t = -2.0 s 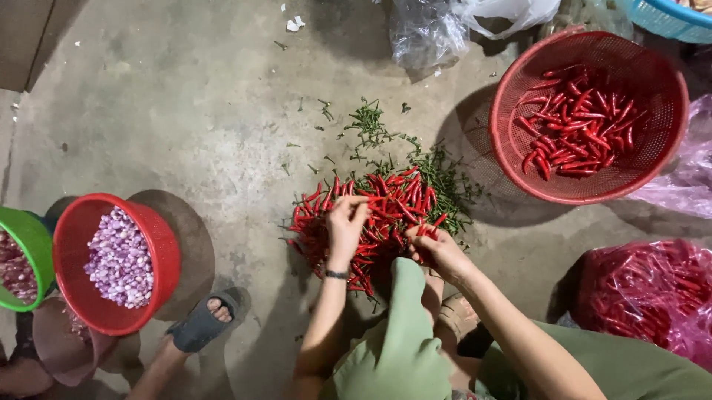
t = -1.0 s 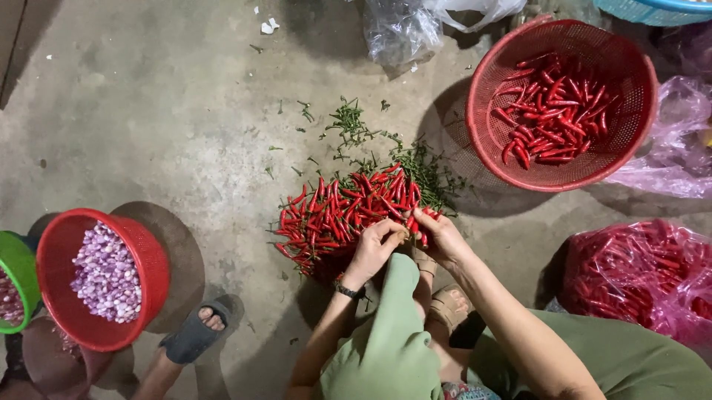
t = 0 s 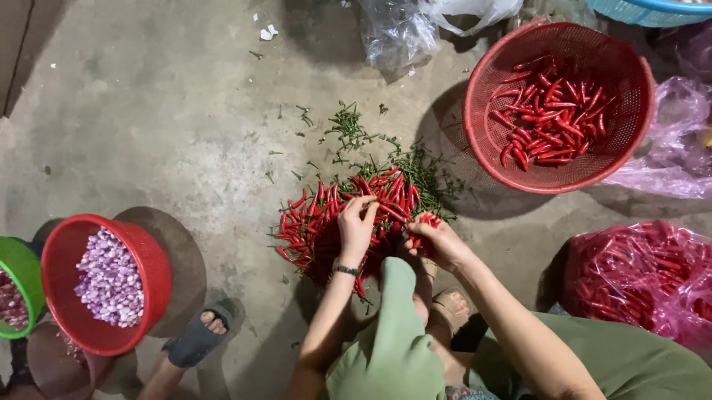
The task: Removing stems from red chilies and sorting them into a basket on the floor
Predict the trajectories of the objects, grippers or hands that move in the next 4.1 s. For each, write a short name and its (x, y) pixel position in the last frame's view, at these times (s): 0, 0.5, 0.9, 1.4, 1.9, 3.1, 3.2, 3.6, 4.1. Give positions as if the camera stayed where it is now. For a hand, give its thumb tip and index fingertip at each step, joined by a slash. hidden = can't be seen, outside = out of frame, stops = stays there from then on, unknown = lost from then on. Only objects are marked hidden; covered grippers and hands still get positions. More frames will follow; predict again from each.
handful of red chilies: (424, 228) (426, 221) (433, 223) (424, 226) (436, 223) (438, 224) (435, 226) (432, 220) (438, 223)
red chili: (390, 209) (411, 225) hidden hidden hidden hidden hidden hidden hidden
left hand: (378, 203)/(377, 198) (400, 234)/(404, 235) (387, 195)/(385, 187) (399, 231)/(399, 228) (380, 195)/(368, 196) (338, 152)/(331, 152) (347, 152)/(343, 152) (409, 230)/(406, 224) (411, 232)/(413, 230)
right hand: (410, 227)/(414, 229) (414, 218)/(414, 223) (420, 216)/(420, 214) (412, 212)/(409, 221) (419, 213)/(420, 214) (423, 216)/(426, 220) (419, 219)/(422, 223) (415, 218)/(415, 216) (423, 216)/(421, 218)

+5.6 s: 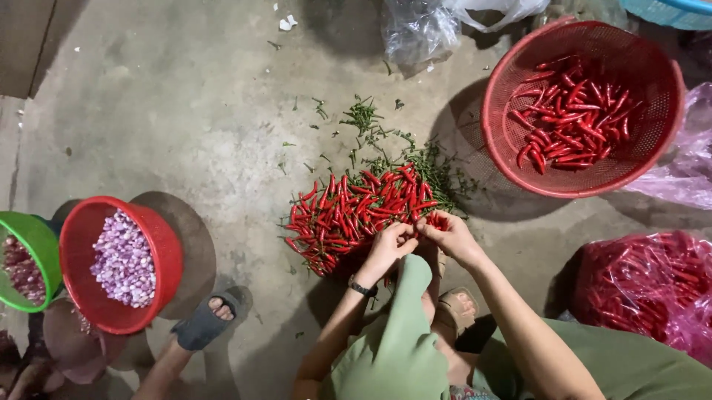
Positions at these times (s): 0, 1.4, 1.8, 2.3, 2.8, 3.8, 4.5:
handful of red chilies: (434, 223) (429, 225) (432, 227) (437, 227) (447, 230) (436, 218) (457, 220)
left hand: (414, 243)/(414, 234) (405, 226)/(401, 208) (414, 228)/(408, 223) (419, 243)/(414, 252) (347, 184)/(352, 172) (413, 228)/(411, 219) (390, 189)/(381, 193)
right hand: (417, 228)/(422, 227) (408, 224)/(408, 222) (412, 223)/(412, 225) (422, 216)/(425, 229) (435, 215)/(436, 221) (418, 217)/(422, 215) (459, 193)/(453, 205)

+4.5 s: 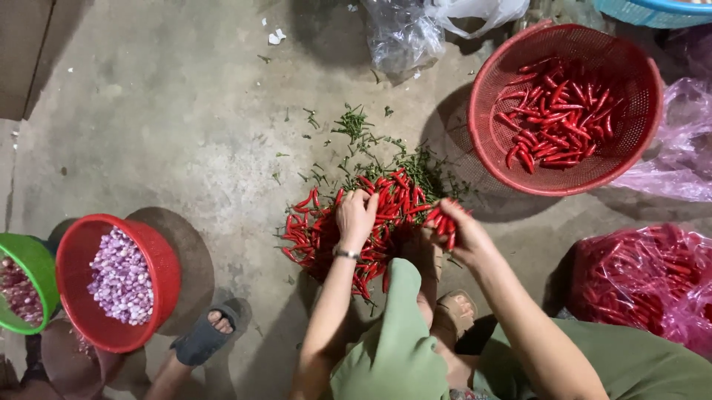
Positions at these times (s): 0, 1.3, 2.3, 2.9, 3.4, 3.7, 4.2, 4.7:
handful of red chilies: hidden hidden (412, 236) (383, 248) (380, 243) (383, 251) (394, 237) (391, 246)
left hand: (377, 196)/(369, 201) (377, 195)/(383, 190) (404, 245)/(406, 250) (307, 212)/(301, 210) (364, 258)/(364, 260) (377, 269)/(378, 260) (327, 201)/(323, 199) (386, 258)/(385, 265)
right hand: (443, 196)/(439, 209) (419, 222)/(418, 218) (418, 224)/(413, 228) (386, 236)/(383, 234) (377, 235)/(378, 237) (380, 233)/(374, 245) (389, 239)/(389, 235) (397, 230)/(390, 239)

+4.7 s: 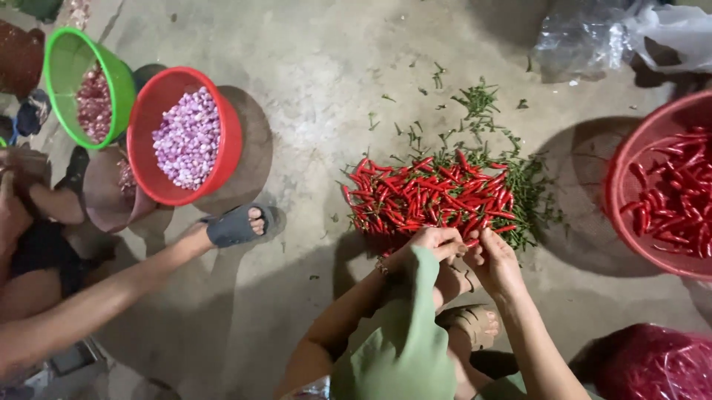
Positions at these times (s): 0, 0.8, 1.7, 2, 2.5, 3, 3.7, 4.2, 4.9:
handful of red chilies: (473, 240) (471, 238) (484, 239) (490, 238) (495, 247) (501, 239) (492, 246) (498, 238) (497, 241)
red chili: hidden hidden hidden hidden hidden (473, 230) (489, 252) hidden hidden
left hand: (465, 248)/(460, 254) (392, 183)/(399, 177) (475, 241)/(473, 232) (462, 246)/(462, 241) (498, 257)/(500, 256) (462, 230)/(469, 213) (484, 251)/(487, 257) (467, 244)/(468, 242) (412, 189)/(420, 183)
right hand: (487, 227)/(475, 232) (485, 230)/(475, 232) (468, 246)/(470, 237) (470, 239)/(478, 223) (504, 229)/(492, 237) (484, 235)/(488, 227) (501, 228)/(490, 239) (485, 231)/(485, 231) (496, 232)/(489, 234)

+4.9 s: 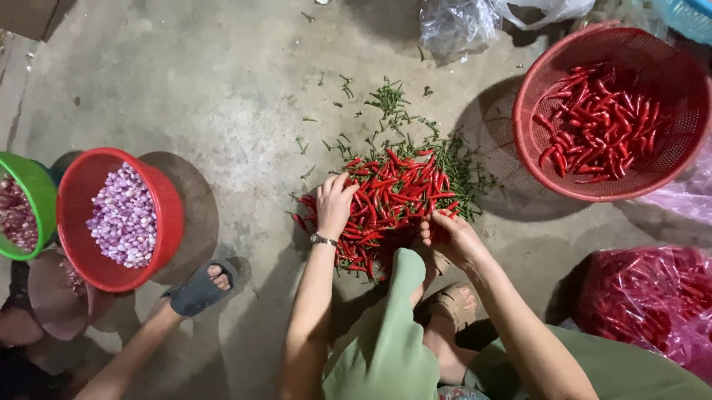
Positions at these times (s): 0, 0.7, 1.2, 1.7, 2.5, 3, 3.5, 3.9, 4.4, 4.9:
red chili: hidden (403, 212) (409, 220) (424, 239) hidden hidden hidden hidden hidden hidden
left hand: (352, 194)/(357, 187) (411, 226)/(404, 236) (410, 236)/(401, 242) (423, 252)/(412, 258) (422, 233)/(422, 238) (421, 240)/(418, 238) (414, 241)/(415, 242) (425, 248)/(414, 264) (368, 208)/(368, 202) (411, 236)/(411, 238)
right hand: (434, 212)/(428, 216) (418, 220)/(419, 211) (410, 223)/(416, 213) (424, 215)/(420, 212) (429, 209)/(430, 219) (427, 213)/(429, 216) (419, 228)/(418, 221) (427, 215)/(427, 224) (419, 223)/(419, 222) (419, 219)/(424, 220)

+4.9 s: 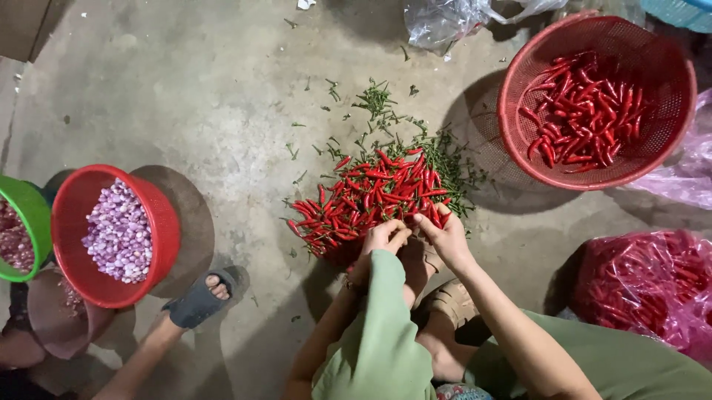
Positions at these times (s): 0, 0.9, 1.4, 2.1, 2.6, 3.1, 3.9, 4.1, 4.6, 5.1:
red chili: hidden hidden hidden hidden hidden hidden hidden hidden (409, 207) (422, 218)
left hand: (407, 234)/(407, 236) (394, 226)/(391, 221) (415, 229)/(415, 231) (405, 222)/(408, 213) (412, 232)/(406, 240) (420, 228)/(419, 238) (411, 227)/(412, 221) (410, 228)/(412, 223) (389, 182)/(394, 183) (414, 229)/(416, 229)
right hand: (414, 216)/(419, 217) (406, 225)/(411, 214) (423, 207)/(421, 222) (409, 222)/(414, 215) (415, 221)/(418, 216) (427, 211)/(428, 215) (417, 218)/(419, 211) (421, 223)/(421, 215) (421, 222)/(426, 225) (426, 216)/(429, 214)

